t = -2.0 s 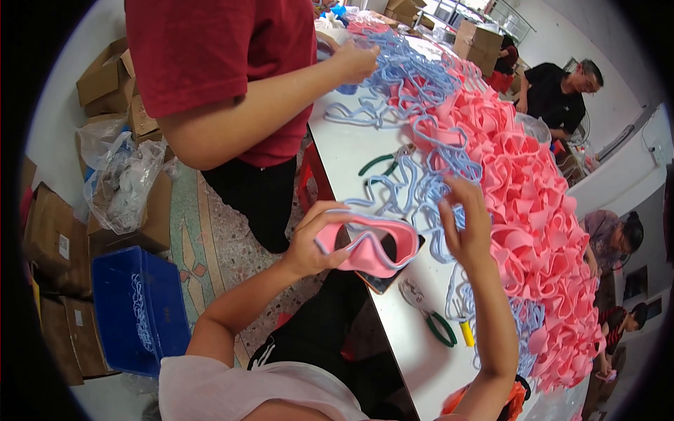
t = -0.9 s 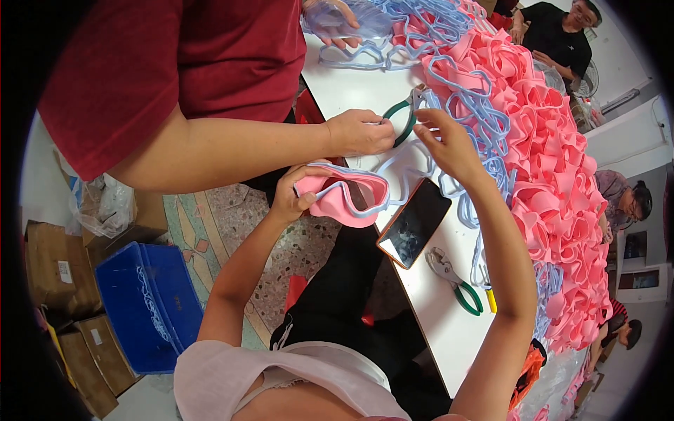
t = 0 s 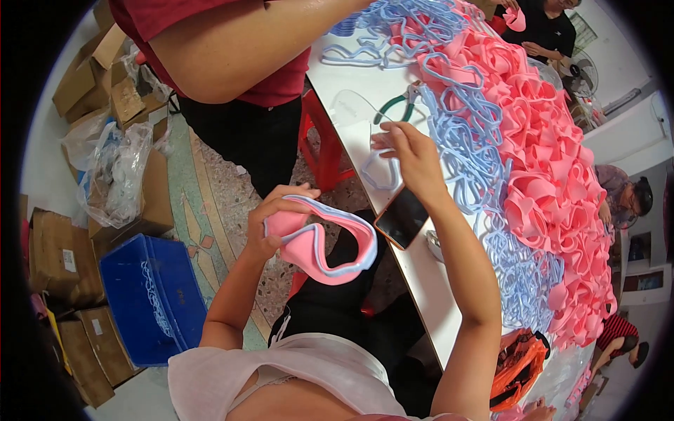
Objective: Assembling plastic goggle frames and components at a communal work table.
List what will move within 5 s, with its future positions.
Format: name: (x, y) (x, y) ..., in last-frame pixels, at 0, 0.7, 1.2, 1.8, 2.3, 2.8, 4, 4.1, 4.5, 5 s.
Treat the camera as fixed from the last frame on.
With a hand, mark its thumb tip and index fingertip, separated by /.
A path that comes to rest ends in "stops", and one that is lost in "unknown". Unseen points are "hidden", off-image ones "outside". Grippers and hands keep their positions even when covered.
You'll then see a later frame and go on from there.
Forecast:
pink goggle body with blue rim: (321, 238) (443, 329) (463, 345) (453, 312) (452, 316) (455, 302) (463, 308) stops
clear goggle lens: (360, 119) (477, 269) (515, 331) (483, 331) (472, 327) (513, 311) (464, 302) stops
left hand: (278, 235)/(305, 207) (419, 306)/(451, 286) (436, 342)/(469, 301) (430, 326)/(453, 291) (430, 329)/(456, 297) (433, 313)/(459, 275) (446, 327)/(460, 283) (446, 329)/(459, 288) (444, 331)/(454, 297) (441, 336)/(450, 302)
right hand: (394, 128)/(385, 127) (475, 287)/(501, 260) (497, 304)/(530, 277) (479, 308)/(491, 293) (463, 308)/(474, 296) (507, 293)/(507, 292) (472, 329)/(483, 304) (471, 331)/(481, 306) (470, 334)/(475, 308) (467, 332)/(474, 308)

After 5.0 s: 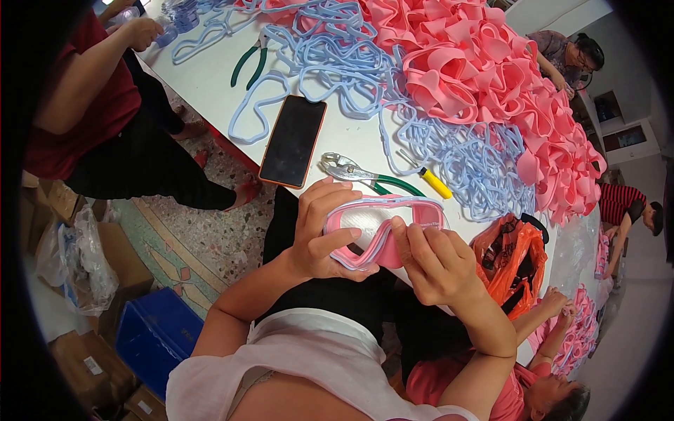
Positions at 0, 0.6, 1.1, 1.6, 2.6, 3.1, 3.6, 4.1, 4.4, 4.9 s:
pink goggle body with blue rim: (383, 232) (376, 236) (382, 265) (400, 231) (406, 220) (402, 224) (399, 198) (390, 228) (383, 219) (387, 225)
clear goggle lens: (381, 220) (375, 226) (382, 255) (401, 225) (404, 216) (400, 217) (400, 190) (393, 218) (387, 209) (392, 215)
left hand: (381, 267)/(355, 226) (373, 270)/(357, 238) (368, 294)/(360, 264) (354, 240)/(354, 183) (363, 222)/(376, 201) (372, 212)/(379, 177) (366, 185)/(366, 153) (363, 256)/(389, 217) (357, 237)/(377, 202) (362, 242)/(383, 208)
right hand: (412, 251)/(399, 222) (402, 248)/(391, 221) (393, 269)/(391, 239) (412, 236)/(415, 215) (418, 219)/(421, 204) (419, 223)/(425, 201) (437, 217)/(445, 201) (435, 238)/(439, 216) (443, 250)/(454, 216) (425, 246)/(435, 227)

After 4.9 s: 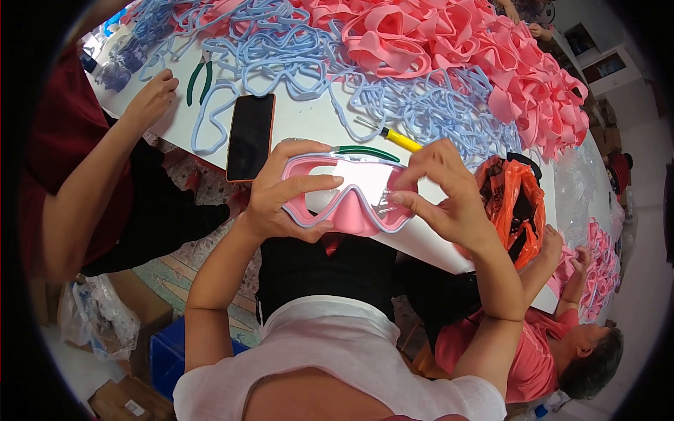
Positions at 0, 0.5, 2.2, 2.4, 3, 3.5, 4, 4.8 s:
pink goggle body with blue rim: (348, 194) (325, 201) (294, 205) (291, 206) (338, 191) (348, 212) (352, 215) (350, 203)
clear goggle lens: (350, 182) (328, 192) (297, 195) (296, 197) (336, 181) (341, 210) (349, 234) hidden
light blue goggle retaining frame: hidden hidden (485, 58) (483, 60) (372, 182) (346, 217) (354, 227) (351, 207)
left hand: (329, 218)/(336, 177) (310, 228)/(308, 192) (284, 233)/(272, 193) (284, 230)/(271, 196) (334, 216)/(299, 158) (352, 247)/(323, 212) (347, 244)/(331, 238) (343, 219)/(348, 189)
right hand: (394, 206)/(397, 183) (446, 132)/(449, 114) (519, 57)/(518, 58) (517, 56)/(520, 48) (395, 150)/(394, 132) (364, 200)/(359, 180) (370, 232)/(365, 202) (358, 221)/(358, 191)

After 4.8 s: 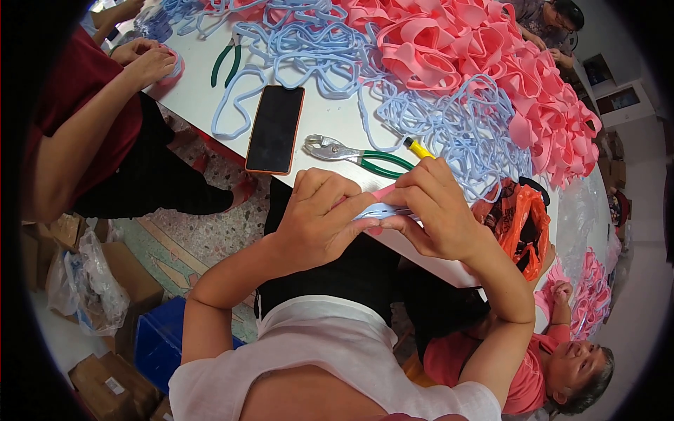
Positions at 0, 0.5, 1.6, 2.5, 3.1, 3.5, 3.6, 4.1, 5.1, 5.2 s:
pink goggle body with blue rim: (377, 208) (374, 214) (368, 203) (376, 198) (372, 210) (363, 207) (365, 200) (373, 215) (350, 190) (350, 185)
clear goggle lens: hidden hidden (373, 209) (378, 207) (375, 218) (361, 208) (362, 202) (371, 218) (346, 198) (346, 193)
light blue goggle retaining frame: (377, 213) (374, 218) (370, 202) (373, 191) (369, 205) (360, 203) (361, 196) (368, 214) (350, 194) (350, 189)
left hand: (366, 223)/(378, 195) (362, 227)/(366, 204) (360, 202)/(364, 182) (376, 187)/(380, 159) (370, 195)/(374, 174) (350, 182)/(360, 170) (346, 176)/(353, 166) (355, 181)/(358, 173) (330, 177)/(327, 163) (328, 174)/(324, 160)
right hand: (382, 227)/(388, 198) (385, 231)/(385, 204) (390, 200)/(383, 181) (392, 194)/(395, 172) (387, 194)/(389, 179) (372, 186)/(373, 170) (365, 183)/(368, 166) (369, 193)/(376, 181) (389, 182)/(393, 152) (387, 187)/(393, 158)

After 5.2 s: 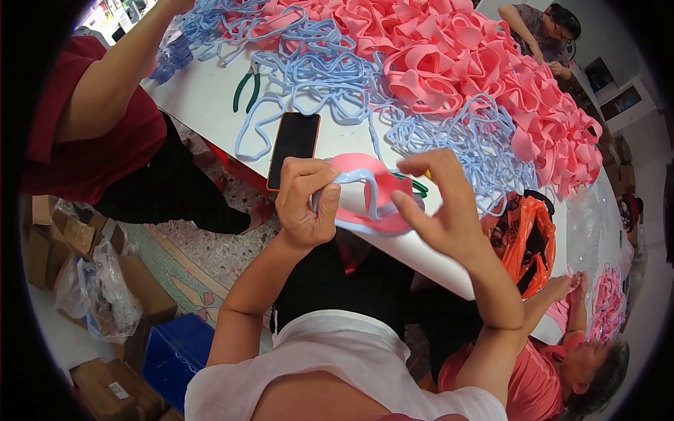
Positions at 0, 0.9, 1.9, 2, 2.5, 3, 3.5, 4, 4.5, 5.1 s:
pink goggle body with blue rim: (363, 195) (379, 191) (388, 168) (391, 168) (393, 165) (398, 170) (384, 182) (312, 164) (286, 168) (311, 171)
clear goggle lens: (360, 202) hidden hidden hidden (395, 179) (400, 183) (385, 191) (314, 169) (291, 175) hidden
light blue goggle retaining frame: (363, 198) (373, 199) (399, 190) (400, 189) (397, 172) (402, 174) (388, 184) (314, 165) (290, 171) (321, 178)
green-handled slip-joint pliers: (384, 177) (384, 177) (384, 177) (384, 177) (384, 177) (384, 177) (384, 177) (367, 173) (389, 166) (403, 163)
left hand: (344, 186)/(340, 172) (375, 195)/(379, 180) (385, 193)/(389, 175) (386, 192)/(390, 175) (381, 183)/(377, 168) (386, 188)/(387, 168) (371, 195)/(369, 180) (300, 171)/(293, 161) (284, 179)/(273, 169) (310, 185)/(304, 176)
right hand: (397, 197)/(401, 171) (390, 203)/(392, 186) (406, 188)/(408, 174) (407, 189)/(408, 175) (428, 178)/(431, 157) (420, 184)/(426, 171) (402, 193)/(404, 179) (396, 193)/(390, 166) (420, 182)/(412, 171) (432, 153)/(425, 139)

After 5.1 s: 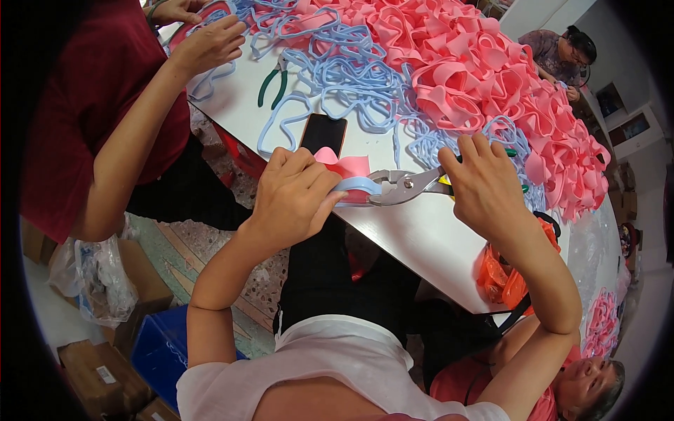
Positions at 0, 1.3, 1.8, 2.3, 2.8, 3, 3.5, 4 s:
pink goggle body with blue rim: (341, 179) (363, 182) (373, 186) (376, 186) (352, 147) (359, 139) (370, 148) (373, 151)
clear goggle lens: hidden (368, 186) (365, 173) (361, 160) (358, 148) (365, 140) (374, 156) (378, 162)
light blue goggle retaining frame: (350, 187) (366, 181) (374, 186) (377, 187) (356, 147) (361, 139) (375, 152) (378, 157)
green-handled slip-joint pliers: (432, 181) (444, 174) (434, 161) (433, 160) (443, 166) (434, 165) (456, 166) (486, 147)
left hand: (338, 193)/(334, 183) (356, 196)/(353, 178) (359, 200)/(361, 180) (360, 196)/(363, 182) (348, 149)/(333, 144) (354, 149)/(340, 143) (341, 160)/(333, 140) (342, 162)/(336, 146)
right hand: (457, 173)/(452, 159) (474, 179)/(471, 166) (455, 146)/(456, 132) (451, 142)/(458, 140) (467, 189)/(459, 169) (462, 188)/(457, 172) (479, 183)/(472, 173) (500, 172)/(498, 152)

